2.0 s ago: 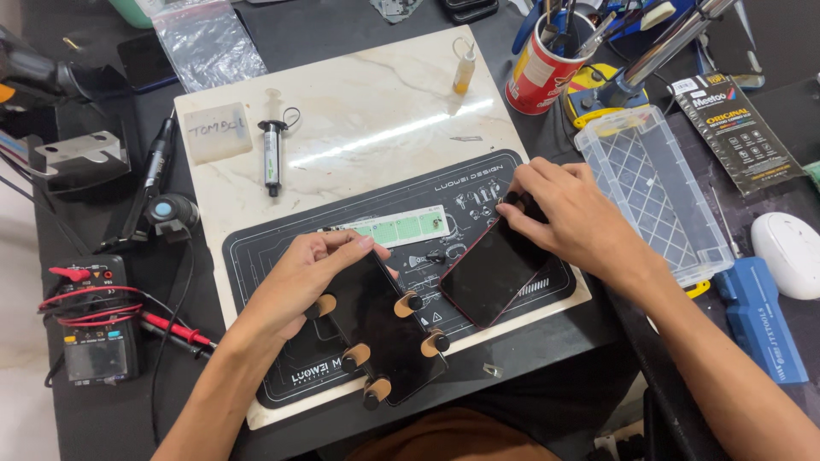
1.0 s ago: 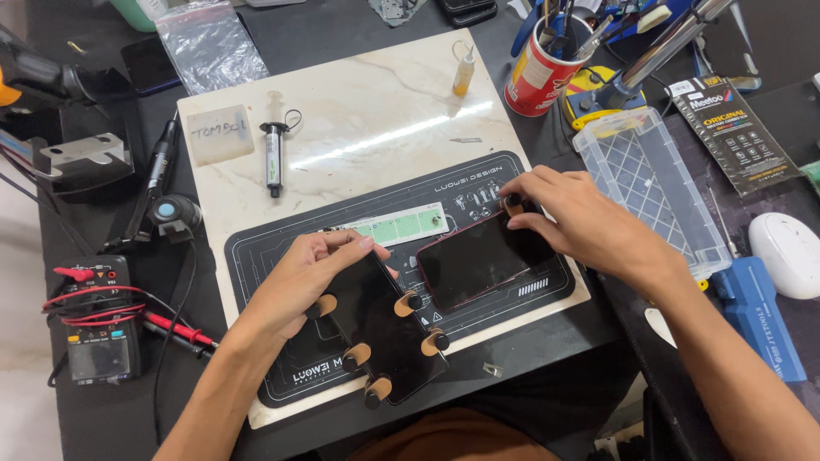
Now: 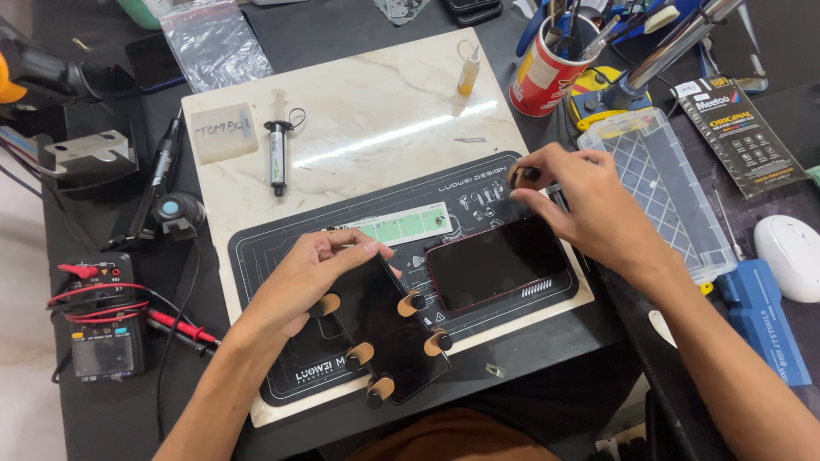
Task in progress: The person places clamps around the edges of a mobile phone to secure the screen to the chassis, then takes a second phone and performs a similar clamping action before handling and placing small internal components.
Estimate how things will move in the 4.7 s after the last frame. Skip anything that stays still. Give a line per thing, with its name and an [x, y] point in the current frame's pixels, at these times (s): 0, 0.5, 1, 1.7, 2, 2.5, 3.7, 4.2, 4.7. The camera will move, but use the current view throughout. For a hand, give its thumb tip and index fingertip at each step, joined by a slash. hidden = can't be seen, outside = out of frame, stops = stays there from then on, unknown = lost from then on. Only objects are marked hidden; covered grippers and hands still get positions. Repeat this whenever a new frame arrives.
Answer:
black phone with clamps: [386, 328] [398, 329] [401, 329] [403, 333] [403, 335] [402, 337] [405, 340] [394, 295] [375, 266]
orange clamp with black knob: [523, 175] [436, 266] [419, 258] [404, 269] [407, 271] [407, 271] [405, 267] [373, 235] [354, 215]
left hand: [372, 250]/[388, 262] [378, 283]/[398, 260] [374, 284]/[393, 247] [379, 286]/[390, 261] [381, 286]/[398, 274] [385, 287]/[399, 278] [385, 284]/[401, 275] [351, 249]/[367, 231] [318, 236]/[333, 218]
right hand: [513, 200]/[521, 173] [433, 295]/[432, 264] [409, 277]/[414, 255] [394, 289]/[404, 267] [401, 294]/[398, 264] [401, 294]/[412, 264] [398, 286]/[417, 268] [382, 386]/[405, 246] [385, 323]/[355, 217]

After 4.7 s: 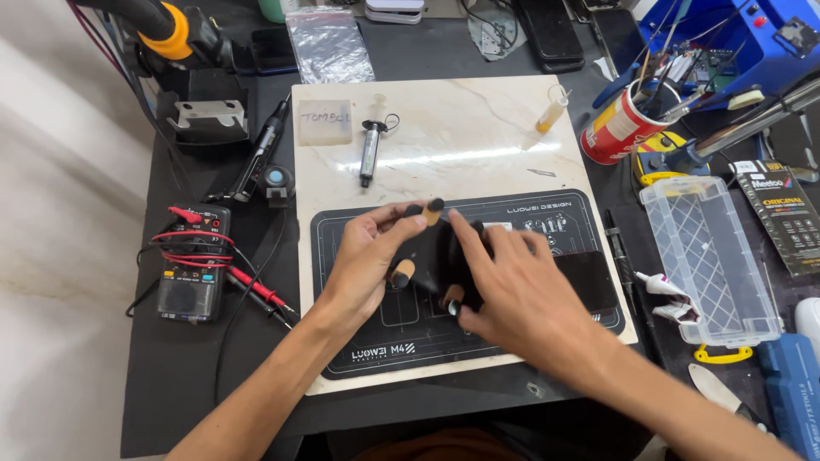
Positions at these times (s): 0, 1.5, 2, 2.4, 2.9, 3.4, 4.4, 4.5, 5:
black phone with clamps: [442, 262] [429, 36] [448, 38] stops
red-edged cracked phone screen: [564, 284] [564, 284] [540, 279] [534, 302] [543, 310] stops
orange clamp with black knob: [433, 211] hidden hidden [412, 9] stops
white and purple glue tube: [669, 297] [669, 297] [669, 297] [669, 297] [669, 297] [669, 297] [546, 228] [527, 235] [517, 274]
small black glue cap: hidden hidden hidden [516, 249] [643, 220] outside [728, 235] [686, 235] [628, 260]
left hand: [421, 220]/[431, 208] [424, 203]/[416, 225] [463, 233]/[453, 244] [472, 245]/[460, 252] [484, 243]/[481, 249] [635, 275]/[635, 252] [574, 238]/[570, 213] [557, 247]/[551, 222] [546, 289]/[539, 253]
right hand: [464, 312]/[460, 209] [465, 35]/[483, 23] [554, 301]/[543, 232] [574, 329]/[544, 251] [534, 266]/[516, 244] [798, 196]/[791, 178] [698, 245]/[691, 217] [662, 244]/[654, 219] [611, 272]/[612, 255]

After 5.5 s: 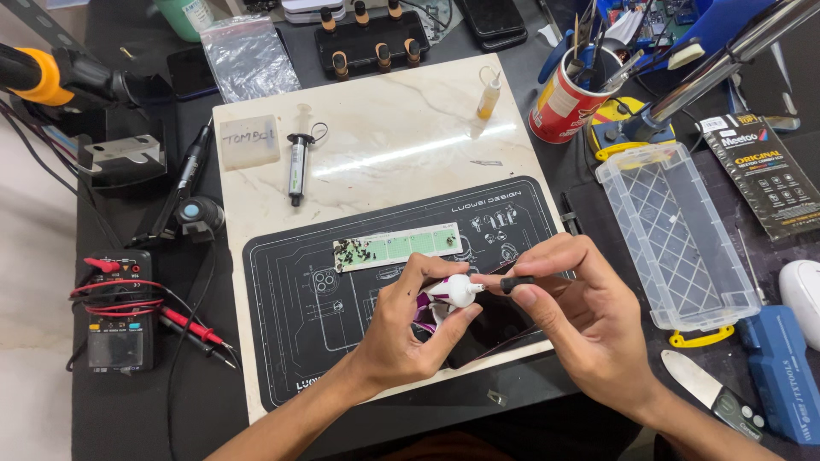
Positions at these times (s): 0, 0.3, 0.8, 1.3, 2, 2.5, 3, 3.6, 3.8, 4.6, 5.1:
red-edged cracked phone screen: [492, 325] [492, 325] [492, 325] [492, 325] [492, 325] [492, 325] [492, 325] [475, 288] [447, 176] [440, 157] [440, 157]
white and purple glue tube: [445, 298] [444, 299] [441, 300] [443, 296] [453, 285] [453, 261] [391, 169] stops
small black glue cap: [515, 284] [514, 285] [514, 286] [480, 286] hidden hidden [367, 187] stops
dark blue-backed phone: [491, 17] [491, 17] [491, 17] [491, 17] [491, 17] [491, 17] [491, 17] [491, 17] [491, 17] [491, 17] outside
left hand: [472, 312]/[460, 275] [472, 312]/[460, 276] [473, 314]/[459, 274] [475, 312]/[465, 273] [478, 307]/[482, 266] [473, 291]/[450, 241] [338, 233]/[311, 191] [311, 219]/[305, 193] [319, 218]/[312, 193] [336, 206]/[333, 182] [349, 210]/[341, 186]
right hand: [523, 293]/[524, 275] [523, 294]/[522, 276] [523, 296]/[525, 278] [505, 302]/[500, 285] [503, 288]/[520, 307] [502, 262]/[511, 287] [408, 244]/[409, 210] [486, 342]/[469, 253] [434, 225]/[478, 179] [432, 18]/[469, 18] [454, 17]/outside

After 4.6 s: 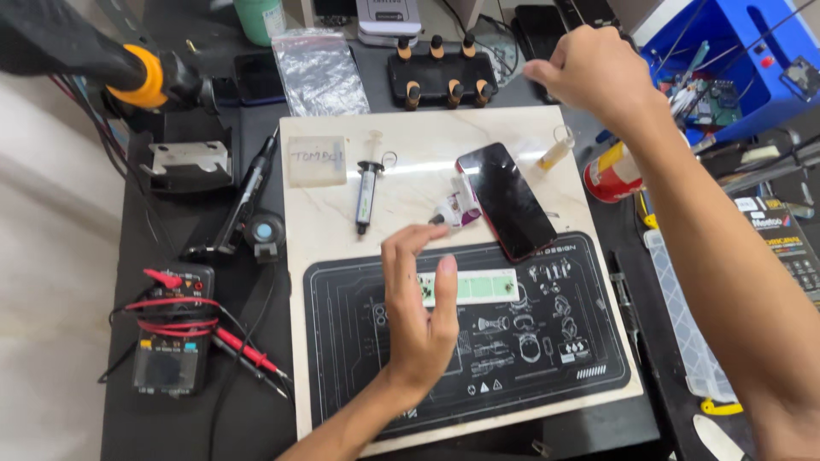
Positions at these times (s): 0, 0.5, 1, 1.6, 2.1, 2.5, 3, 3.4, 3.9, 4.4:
dark blue-backed phone: [538, 32] [548, 42] outside [545, 48] [535, 268] [505, 302] [498, 324] stops
left hand: [450, 261]/[445, 234] [453, 262]/[445, 236] [448, 262]/[442, 238] [458, 276]/[451, 245] [502, 325]/[513, 294] [481, 310]/[511, 265] [499, 289]/[509, 292] [499, 289]/[507, 292] [481, 279]/[508, 294] [481, 282]/[509, 295]
right hand: [527, 72]/[559, 76] [529, 64]/[572, 47] outside/[533, 22] [597, 25]/[507, 41] [630, 298]/[526, 307] [533, 389]/[577, 295] [521, 397]/[556, 302] [522, 398]/[553, 303] [522, 401]/[556, 305] [528, 407]/[553, 305]

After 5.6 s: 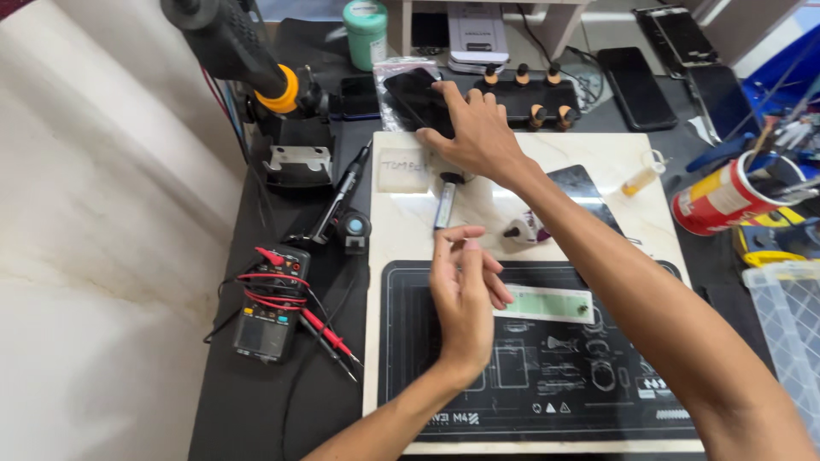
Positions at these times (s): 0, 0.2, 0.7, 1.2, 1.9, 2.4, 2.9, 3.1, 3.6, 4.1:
red-edged cracked phone screen: [583, 205] [583, 205] [583, 205] [583, 205] [583, 205] [583, 205] [576, 208] [605, 201] [638, 101] [632, 91]
black smartphone: [635, 87] [635, 87] [635, 87] [632, 79] [641, 59] [521, 269] [512, 270] [514, 272] [523, 273] [526, 272]
left hand: [471, 242]/[485, 234] [473, 243]/[488, 234] [512, 260]/[518, 250] [587, 300]/[593, 297] [550, 260]/[573, 258] [553, 272]/[568, 286] [548, 266]/[554, 290] [545, 274]/[558, 289] [549, 266]/[564, 281] [545, 260]/[559, 279]
right hand: [422, 137]/[439, 87] [418, 127]/[432, 88] [513, 88]/[532, 66] [620, 107]/[682, 69] [648, 101]/[723, 57] [613, 230]/[619, 187] [580, 235]/[624, 165] [615, 208]/[653, 149] [616, 88]/[680, 43] [611, 84]/[665, 42]

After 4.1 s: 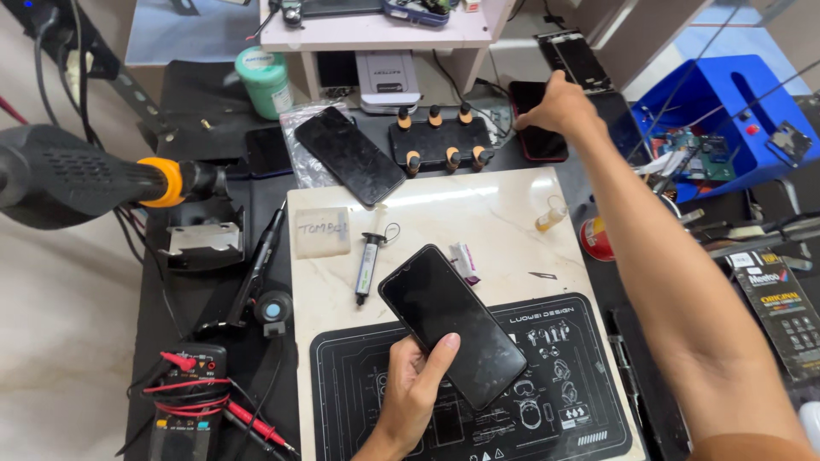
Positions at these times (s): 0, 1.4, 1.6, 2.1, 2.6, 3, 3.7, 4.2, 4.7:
red-edged cracked phone screen: [538, 125] hidden hidden hidden [535, 109] [576, 122] [529, 128] [548, 121] [572, 142]
dark blue-backed phone: [350, 155] [547, 127] [545, 126] [556, 130] [570, 156] [570, 156] [570, 156] hidden hidden
black smartphone: [452, 327] [452, 329] [455, 334] [461, 332] [464, 332] [463, 331] [462, 332] [417, 326] [351, 327]
left hand: [454, 339]/[470, 355] [452, 338]/[460, 362] [453, 344]/[465, 362] [456, 342]/[467, 363] [460, 342]/[471, 363] [460, 340]/[471, 360] [459, 342]/[463, 368] [414, 336]/[418, 369] [344, 332]/[359, 372]
right hand: [515, 127]/[557, 84] [518, 134]/[558, 98] [519, 135]/[565, 97] [522, 113]/[563, 96] [523, 121]/[555, 115] [590, 98]/[610, 98] [506, 121]/[556, 116] [525, 124]/[588, 89] [527, 290]/[535, 280]

